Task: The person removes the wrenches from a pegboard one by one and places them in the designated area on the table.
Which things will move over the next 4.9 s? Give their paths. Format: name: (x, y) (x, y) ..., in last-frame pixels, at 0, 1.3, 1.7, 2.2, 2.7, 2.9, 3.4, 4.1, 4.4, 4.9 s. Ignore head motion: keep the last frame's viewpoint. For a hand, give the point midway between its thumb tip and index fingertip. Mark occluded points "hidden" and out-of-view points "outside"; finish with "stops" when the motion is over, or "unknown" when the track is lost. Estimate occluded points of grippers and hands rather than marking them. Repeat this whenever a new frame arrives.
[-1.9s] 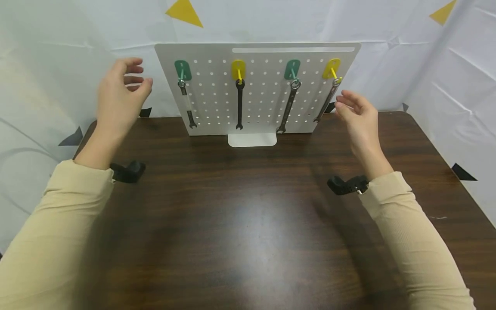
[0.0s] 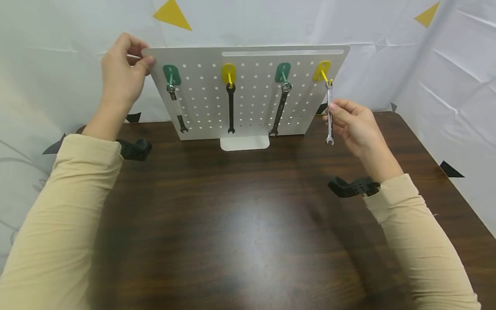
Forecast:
small silver wrench: (330, 113) (338, 130) (335, 140) (331, 155) stops
right hand: (326, 107) (337, 126) (331, 138) (328, 151) (328, 153) (329, 154) (328, 154) (328, 154) (325, 144) (299, 122)

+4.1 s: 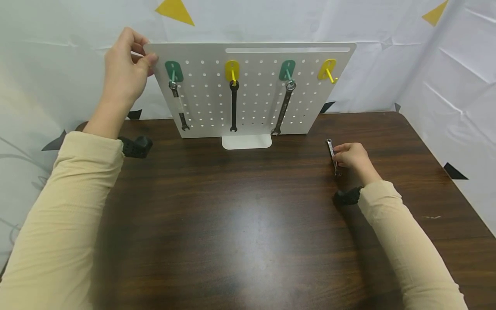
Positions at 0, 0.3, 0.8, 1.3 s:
right hand: (331, 154) (328, 144) (303, 121) (289, 112)

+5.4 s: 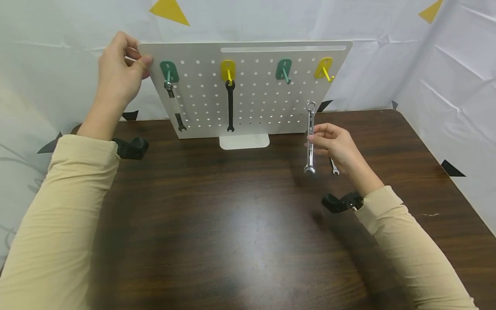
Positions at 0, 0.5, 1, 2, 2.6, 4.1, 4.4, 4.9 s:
large silver wrench: (310, 138) (319, 145) (320, 155) (320, 158) (319, 158) hidden (318, 155) (318, 155)
right hand: (308, 135) (317, 142) (318, 150) (318, 153) (317, 154) (277, 127) (258, 121) (242, 117)

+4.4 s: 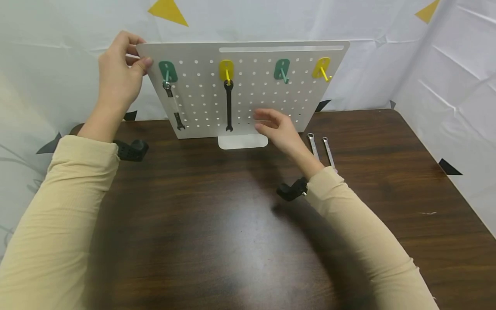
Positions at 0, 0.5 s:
right hand: (257, 120) (241, 117)

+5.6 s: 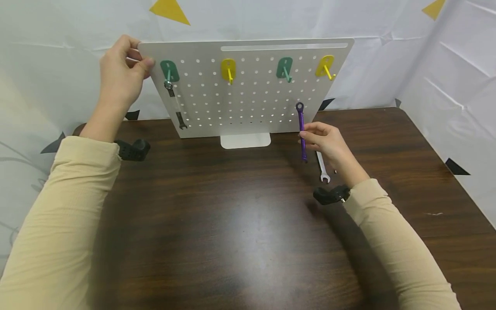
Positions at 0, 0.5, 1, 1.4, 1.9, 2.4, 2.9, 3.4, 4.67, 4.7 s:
purple wrench: (302, 133) (319, 138) (334, 142) (342, 145) (344, 151) (342, 154) (343, 156) (343, 156) (337, 139) (337, 138)
right hand: (301, 133) (316, 137) (328, 141) (338, 144) (341, 150) (340, 153) (341, 154) (340, 155) (293, 130) (290, 129)

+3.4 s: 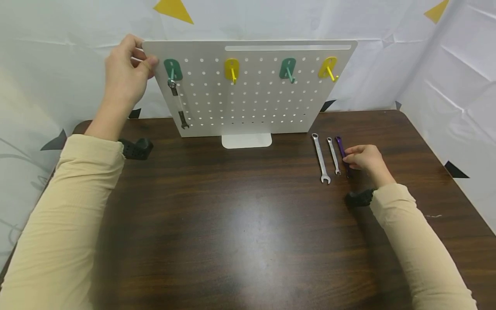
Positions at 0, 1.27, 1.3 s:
purple wrench: (344, 158) (339, 140) (339, 140)
right hand: (341, 156) (295, 130) (292, 130)

